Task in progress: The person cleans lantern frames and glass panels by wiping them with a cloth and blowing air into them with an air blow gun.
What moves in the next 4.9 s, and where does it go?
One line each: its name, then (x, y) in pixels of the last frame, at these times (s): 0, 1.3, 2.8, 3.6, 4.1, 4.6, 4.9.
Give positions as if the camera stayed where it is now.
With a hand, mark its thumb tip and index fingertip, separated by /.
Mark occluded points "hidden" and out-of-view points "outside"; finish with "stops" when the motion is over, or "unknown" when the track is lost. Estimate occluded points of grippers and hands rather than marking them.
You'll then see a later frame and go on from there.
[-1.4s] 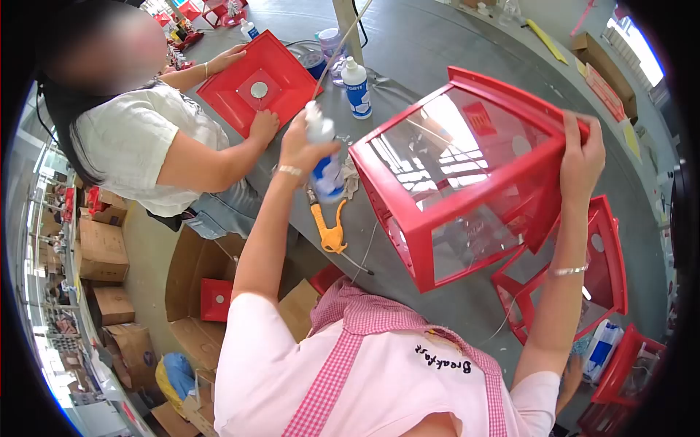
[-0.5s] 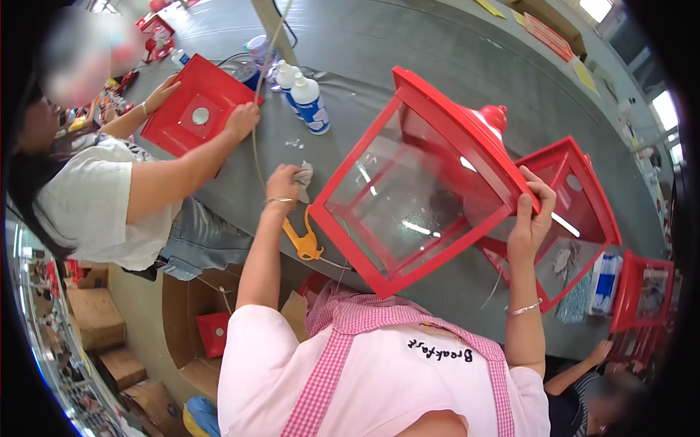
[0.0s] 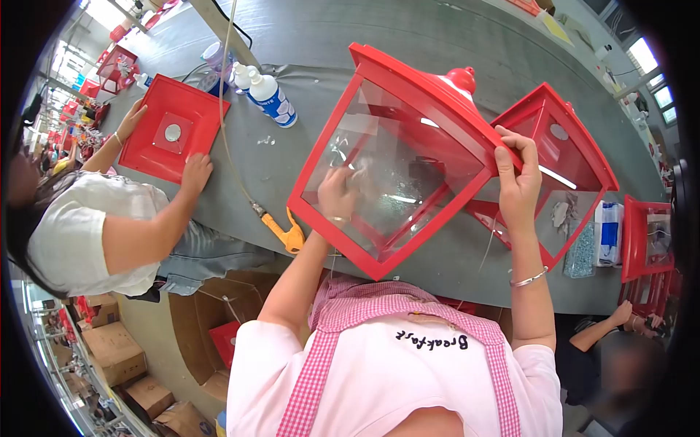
red lantern frame with glass panels: (402, 158) (390, 163) hidden hidden (388, 151) stops
crumpled gray cloth: (348, 175) (366, 199) (420, 185) (376, 139) (369, 199) (402, 207) (387, 231)
left hand: (360, 191)/(360, 175) (368, 212)/(371, 202) (410, 189)/(422, 183) (385, 157)/(386, 156) (367, 205)/(369, 197) (396, 220)/(401, 219) (382, 233)/(386, 230)
right hand: (506, 146)/(506, 140) (460, 144)/(468, 107) unknown

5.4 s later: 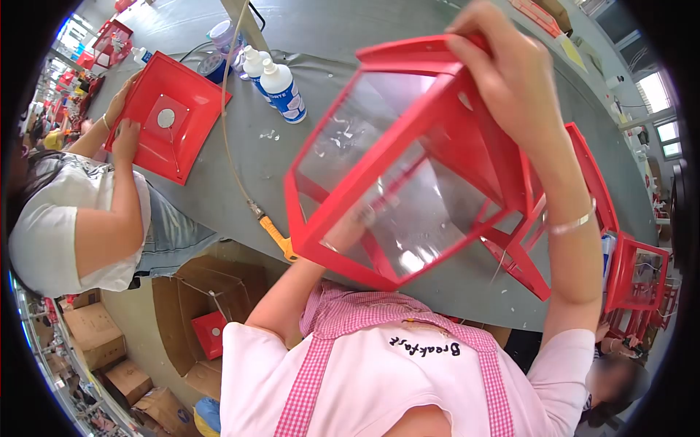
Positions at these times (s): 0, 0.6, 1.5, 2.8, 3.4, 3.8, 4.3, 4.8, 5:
red lantern frame with glass panels: (410, 164) (397, 150) (394, 153) (386, 155) (384, 169) (393, 170) (412, 171) stops
crumpled gray cloth: (370, 213) (370, 134) (401, 202) (381, 177) (389, 244) (371, 227) (360, 167) (427, 217) (334, 200)
left hand: (366, 217)/(371, 209) (376, 148)/(379, 140) (386, 196)/(390, 190) (374, 190)/(378, 183) (383, 250)/(388, 243) (367, 235)/(372, 228) (364, 183)/(367, 177) (419, 229)/(426, 225) (350, 216)/(352, 210)
right hand: (462, 39)/(468, 40) (492, 133)/(495, 107) (485, 128)/(486, 102) (476, 125)/(478, 99) (381, 64)/(393, 49) (435, 56)/(444, 39) (526, 201)/(536, 191) (521, 140)/(526, 120) (475, 140)/(487, 117)

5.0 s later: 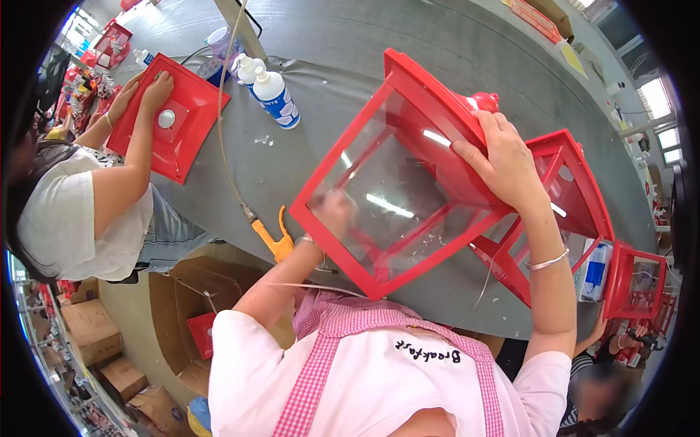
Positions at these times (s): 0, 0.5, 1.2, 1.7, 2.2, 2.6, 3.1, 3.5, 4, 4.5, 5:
red lantern frame with glass panels: (402, 175) (401, 172) (398, 176) (396, 176) (390, 178) (393, 162) (420, 176) (409, 180) (408, 177) (410, 170) (403, 176)
crumpled gray cloth: (331, 199) (394, 166) (426, 215) (380, 143) (379, 250) (342, 195) (407, 141) (393, 242) (410, 194) (396, 130) (419, 154)
left hand: (346, 215)/(349, 209) (392, 184)/(400, 177) (416, 227)/(426, 224) (383, 161)/(387, 153) (375, 253)/(382, 247) (341, 207)/(344, 201) (417, 155)/(424, 146) (387, 251)/(397, 248) (406, 206)/(413, 201) (411, 150)/(415, 143) (421, 164)/(424, 157)
right hand: (464, 140)/(478, 117) (466, 137)/(477, 114) (468, 138)/(478, 109) (470, 140)/(478, 107) (420, 81)/(426, 67) (511, 176)/(521, 168) (539, 204)/(544, 180) (483, 139)/(494, 122) (479, 140)/(494, 125) stops

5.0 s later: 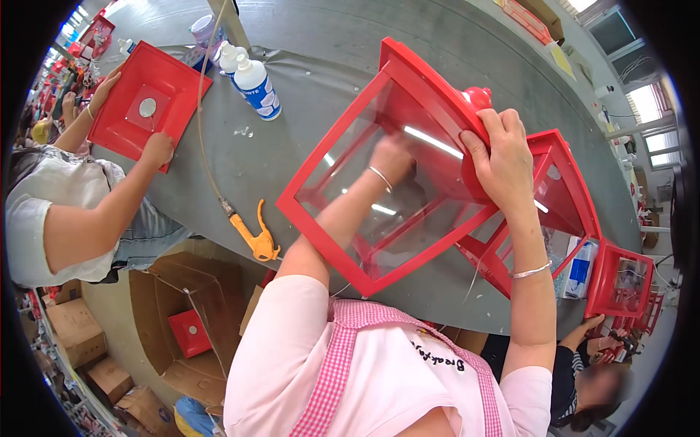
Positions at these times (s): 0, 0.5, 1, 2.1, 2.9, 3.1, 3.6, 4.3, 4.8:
red lantern frame with glass panels: (389, 169) (395, 169) (387, 164) (401, 158) (440, 98) (445, 83) (445, 72) (451, 69) (455, 67)
crumpled gray cloth: (405, 147) (384, 228) (402, 220) (283, 160) stops
orange air blow gun: (259, 243) (259, 243) (259, 243) (259, 243) (290, 179) (315, 129) (312, 96) (311, 70) (329, 64)
left hand: (407, 158)/(410, 150) (372, 238)/(378, 234) (394, 227)/(400, 226) (231, 228)/(246, 208) (287, 183)/(283, 168) (317, 144)/(307, 138) (317, 109)/(308, 120) (319, 83)/(301, 91) (322, 74)/(304, 68)
right hand: (469, 132)/(481, 118) (469, 131)/(482, 117) (465, 127)/(477, 111) (485, 99)/(495, 96) (520, 76)/(529, 78) (528, 84)/(537, 88) (527, 75)/(535, 83) unknown

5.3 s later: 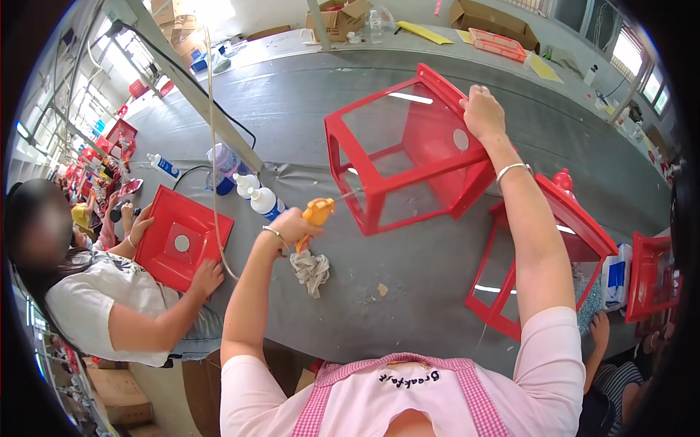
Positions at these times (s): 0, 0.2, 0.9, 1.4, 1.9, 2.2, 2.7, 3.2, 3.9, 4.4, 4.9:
red lantern frame with glass panels: (413, 151) (415, 164) (411, 166) (406, 169) (400, 172) (398, 172) (398, 174) (396, 175) (394, 176) stops
orange air blow gun: (317, 213) (322, 239) (362, 260) (345, 241) (328, 253) (338, 246) (348, 271) (358, 263) (351, 256) (363, 270) (374, 269)
left hand: (319, 233)/(308, 239) (324, 256)/(311, 261) (358, 266)/(349, 258) (340, 251)/(331, 243) (324, 262)/(314, 256) (334, 256)/(324, 252) (346, 288)/(341, 285) (362, 281)/(362, 284) (363, 264)/(354, 267) (363, 281)/(352, 280) (376, 280)/(365, 280)
right hand: (461, 100)/(472, 97) (443, 102)/(452, 97) (433, 108)/(439, 100) (428, 109)/(433, 104) (422, 110)/(427, 103) (421, 110)/(425, 103) (417, 110)/(423, 103) (413, 111)/(417, 102) unknown

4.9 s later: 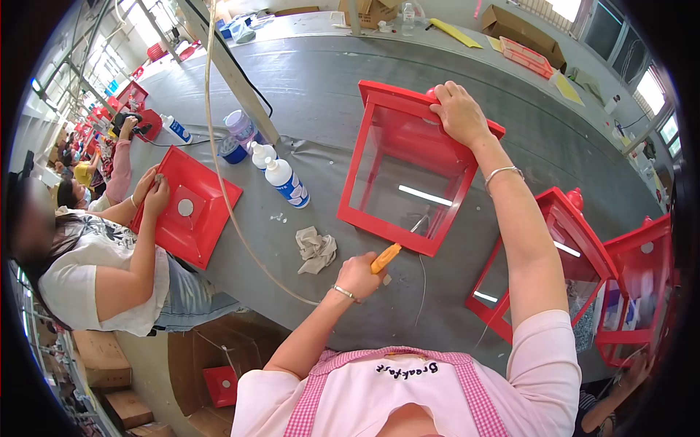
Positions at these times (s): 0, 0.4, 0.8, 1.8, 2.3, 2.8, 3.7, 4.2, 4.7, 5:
red lantern frame with glass panels: (413, 168) (410, 166) (411, 165) (412, 97) (420, 72) (411, 79) stops
red lantern frame with glass panels: (538, 269) (538, 269) (538, 269) (538, 269) (538, 269) (538, 269) (537, 263) (479, 169) (491, 180) (486, 201)
crumpled gray cloth: (315, 249) (315, 249) (315, 249) (315, 249) (315, 249) (315, 249) (315, 249) (313, 251) (392, 312) (451, 299)
orange air blow gun: (384, 259) (352, 262) (333, 305) (317, 299) (317, 293) (333, 324) (309, 345) (313, 313) stops
left hand: (384, 270)/(373, 268) (351, 270)/(345, 259) (330, 310)/(331, 297) (318, 318)/(315, 300) (318, 318)/(313, 300) (321, 322)/(319, 302) (312, 299)/(309, 280) (307, 255)/(304, 241) (382, 308)/(388, 306) (444, 292)/(448, 290)
right hand: (436, 107)/(439, 96) (432, 105)/(436, 95) (432, 116)/(437, 98) (414, 100)/(418, 82) (401, 99)/(399, 103) (525, 200)/(520, 180) (530, 311)/(538, 282) (457, 232)/(457, 201) (514, 308)/(501, 280) (557, 146)/(564, 123)

